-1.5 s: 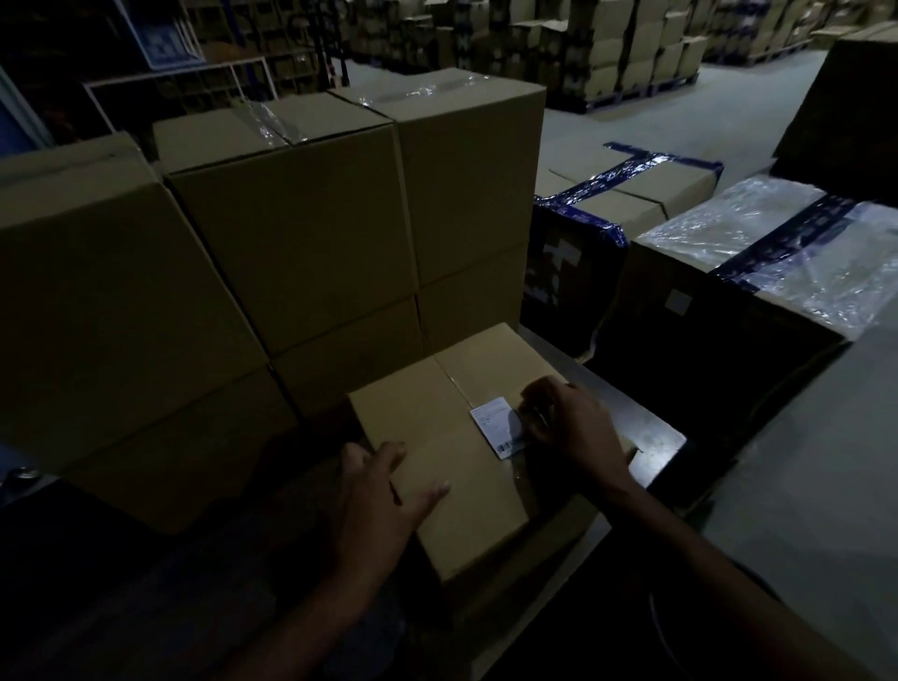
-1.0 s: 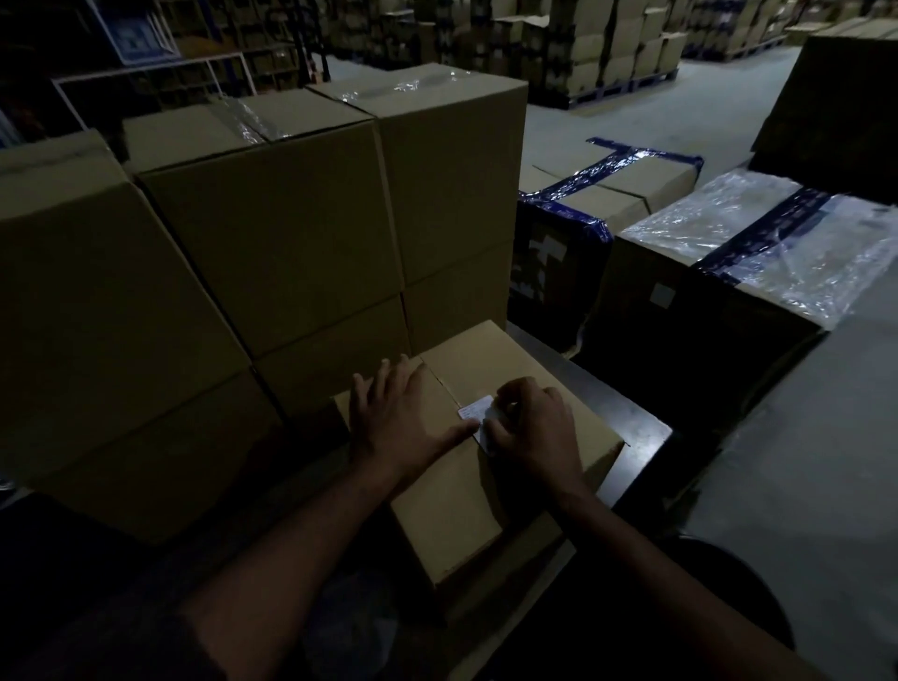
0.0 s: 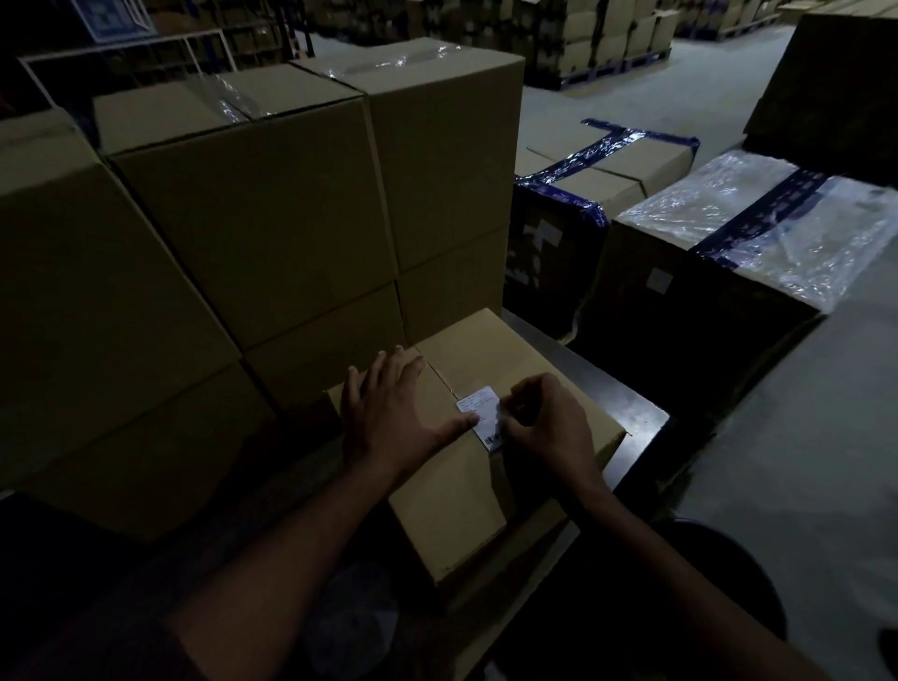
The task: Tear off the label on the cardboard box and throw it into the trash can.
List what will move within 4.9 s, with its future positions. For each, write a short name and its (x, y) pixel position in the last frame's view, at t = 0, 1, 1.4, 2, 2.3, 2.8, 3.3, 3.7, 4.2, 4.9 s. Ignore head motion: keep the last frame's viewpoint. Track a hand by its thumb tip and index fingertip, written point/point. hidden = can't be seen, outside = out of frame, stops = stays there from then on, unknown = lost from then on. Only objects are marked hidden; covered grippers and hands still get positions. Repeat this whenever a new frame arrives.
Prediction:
brown cardboard box: (470, 447) (472, 449) (460, 454) (459, 460) (459, 462) (458, 461) (458, 462) (456, 460) (460, 456) (472, 458)
left hand: (475, 410)/(418, 350) (476, 409)/(418, 352) (455, 418)/(381, 385) (474, 425)/(395, 373) (475, 424)/(395, 371) (475, 425)/(393, 372) (474, 426)/(396, 371) (473, 423)/(395, 372) (435, 434)/(360, 385) (473, 433)/(388, 376)
right hand: (499, 411)/(514, 392) (509, 443)/(523, 414) (511, 423)/(513, 406) (506, 428)/(516, 402) (507, 431)/(521, 400) (509, 432)/(527, 404) (515, 433)/(529, 415) (523, 440)/(537, 413) (516, 427)/(514, 406) (502, 427)/(512, 402)

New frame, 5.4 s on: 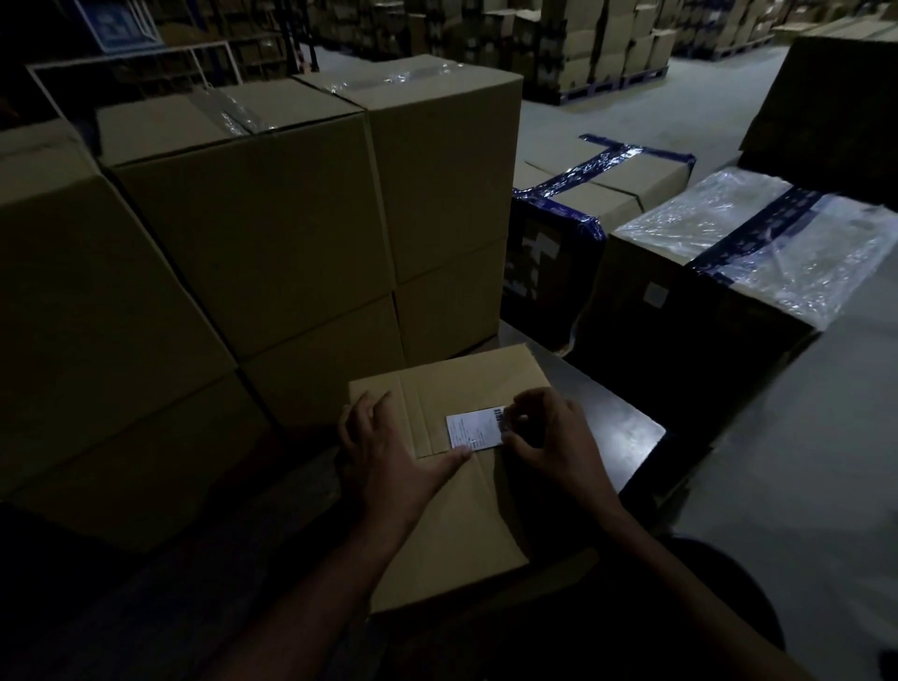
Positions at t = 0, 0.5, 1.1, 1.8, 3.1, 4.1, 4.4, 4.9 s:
left hand: (467, 446)/(388, 391) (468, 447)/(390, 393) (465, 447)/(388, 394) (465, 447)/(389, 394) (472, 446)/(397, 381) (472, 443)/(401, 378) (471, 439)/(399, 377) (440, 463)/(375, 424)
right hand: (500, 437)/(513, 410) (506, 430)/(515, 410) (514, 431)/(521, 408) (516, 437)/(519, 416) (502, 447)/(513, 434) (509, 443)/(520, 431) (532, 453)/(541, 439) (528, 414)/(519, 404)

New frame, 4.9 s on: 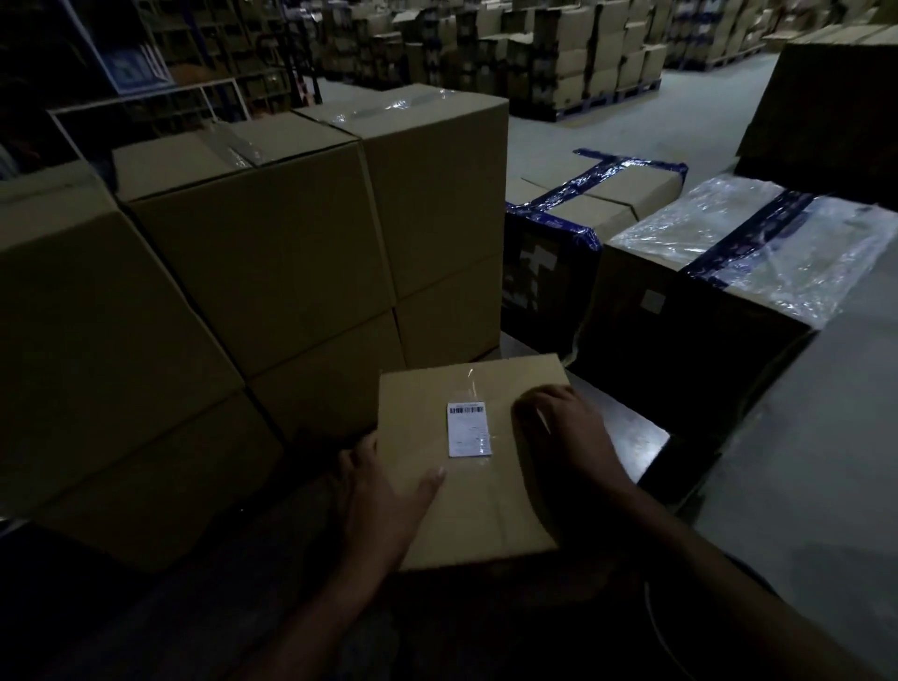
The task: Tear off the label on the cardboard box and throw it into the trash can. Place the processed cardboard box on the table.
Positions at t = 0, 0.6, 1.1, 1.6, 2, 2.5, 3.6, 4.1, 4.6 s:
brown cardboard box: (474, 470) (516, 474) (508, 465) (504, 464) (504, 462) (506, 462) (509, 468) (502, 476) (481, 471)
white barcode label: (469, 428) (486, 436) (479, 434) (474, 432) (475, 430) (476, 430) (469, 423) (494, 426) (710, 510)
left hand: (441, 470)/(378, 435) (469, 451)/(406, 390) (487, 451)/(413, 391) (489, 455)/(412, 392) (493, 455)/(414, 398) (491, 456)/(415, 394) (478, 438)/(415, 390) (480, 460)/(424, 383) (669, 539)/(644, 487)
right hand: (526, 421)/(517, 411) (518, 444)/(523, 423) (512, 450)/(517, 425) (505, 448)/(516, 425) (502, 449)/(519, 415) (508, 444)/(519, 417) (494, 409)/(502, 394) (525, 429)/(536, 413) (705, 524)/(705, 523)

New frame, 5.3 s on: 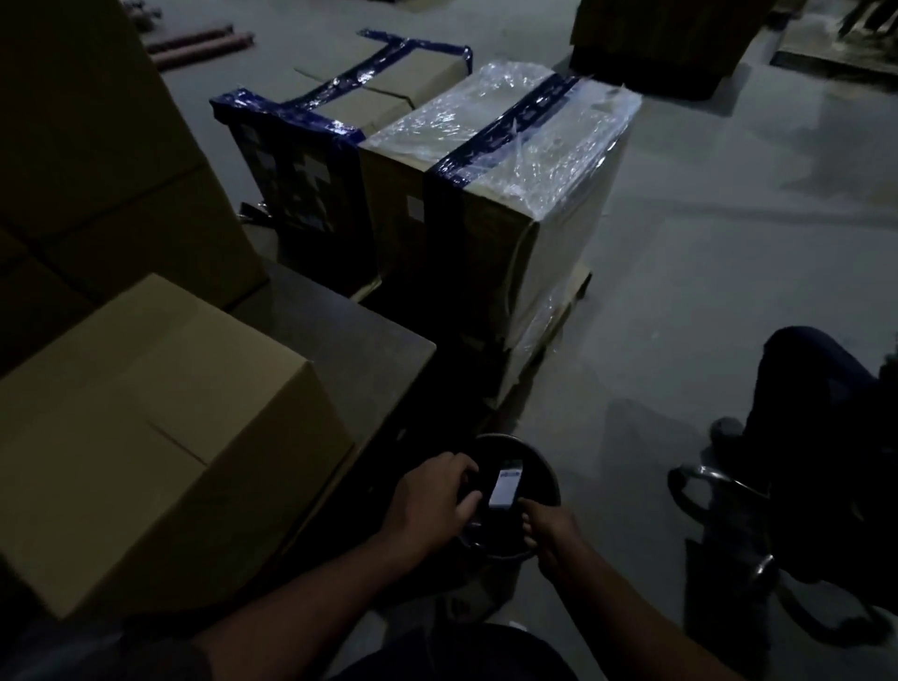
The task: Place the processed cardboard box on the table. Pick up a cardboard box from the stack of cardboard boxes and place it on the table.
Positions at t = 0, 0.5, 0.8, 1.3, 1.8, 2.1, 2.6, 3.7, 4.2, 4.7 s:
brown cardboard box: (154, 442) (154, 442) (154, 442) (154, 460) outside hidden hidden outside stops
left hand: (481, 491)/(478, 465) (354, 401)/(337, 381) (189, 438)/(131, 415) (55, 573)/outside unknown
right hand: (516, 503)/(516, 514) (375, 393)/(374, 383) (250, 367)/(253, 331) (202, 422)/(233, 375) unknown

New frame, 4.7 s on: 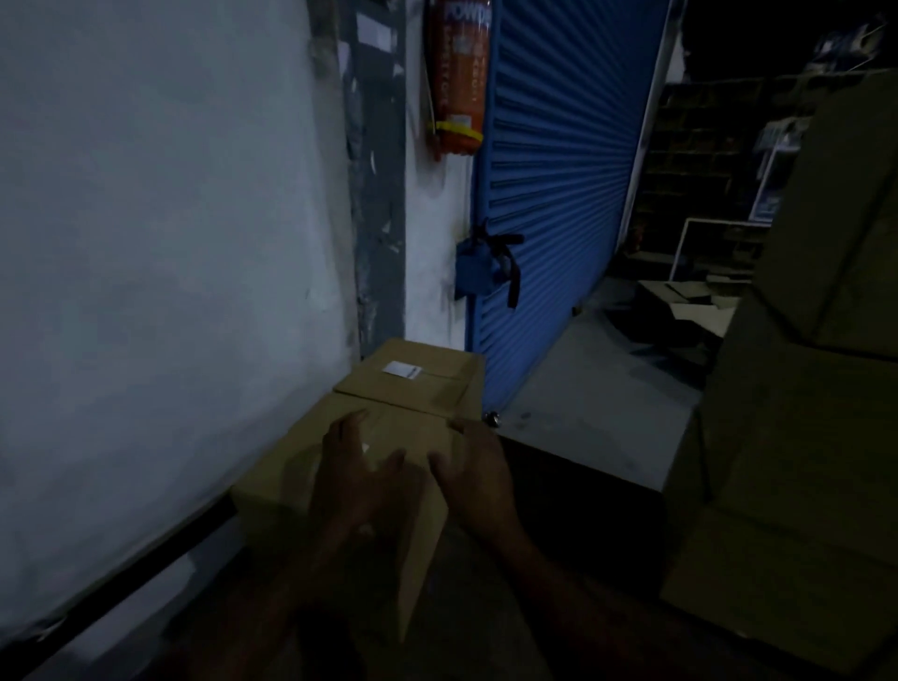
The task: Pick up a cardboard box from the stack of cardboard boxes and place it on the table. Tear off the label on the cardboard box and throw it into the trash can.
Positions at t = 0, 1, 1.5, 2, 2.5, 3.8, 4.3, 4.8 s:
brown cardboard box: (351, 498) outside outside outside outside outside outside outside
white barcode label: (387, 515) (387, 515) (387, 515) (387, 515) (387, 515) outside outside outside

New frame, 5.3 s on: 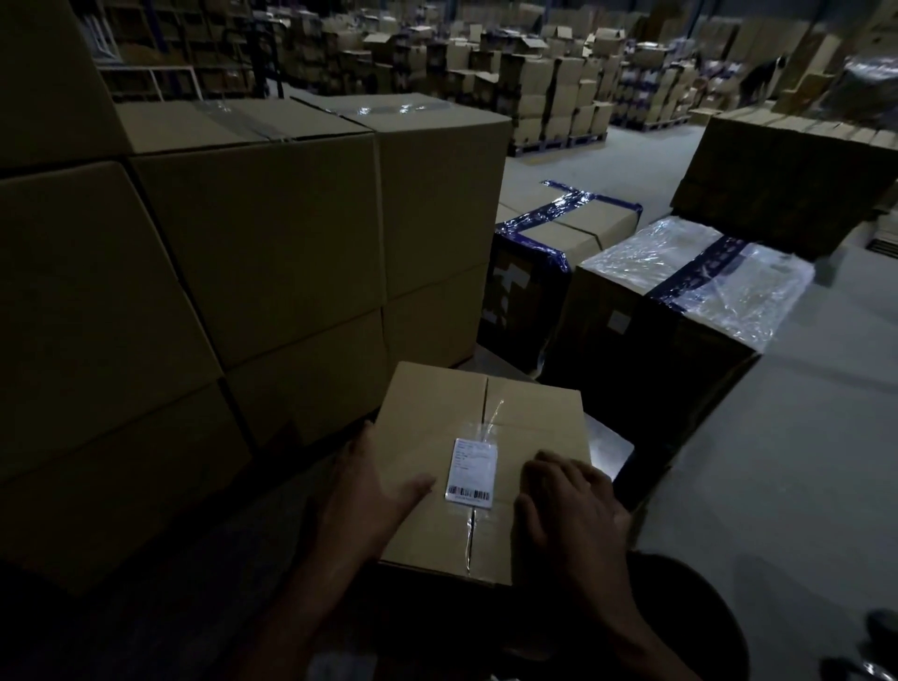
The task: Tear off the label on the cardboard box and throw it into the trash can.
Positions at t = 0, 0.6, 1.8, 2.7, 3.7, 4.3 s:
left hand: (432, 473)/(361, 415) (465, 500)/(432, 467) (480, 455)/(415, 374) (486, 460)/(396, 388) (479, 464)/(392, 391) (473, 456)/(383, 394)
right hand: (519, 498)/(524, 469) (490, 448)/(486, 422) (484, 448)/(494, 433) (476, 460)/(484, 443) (506, 472)/(514, 453) (515, 486)/(518, 475)

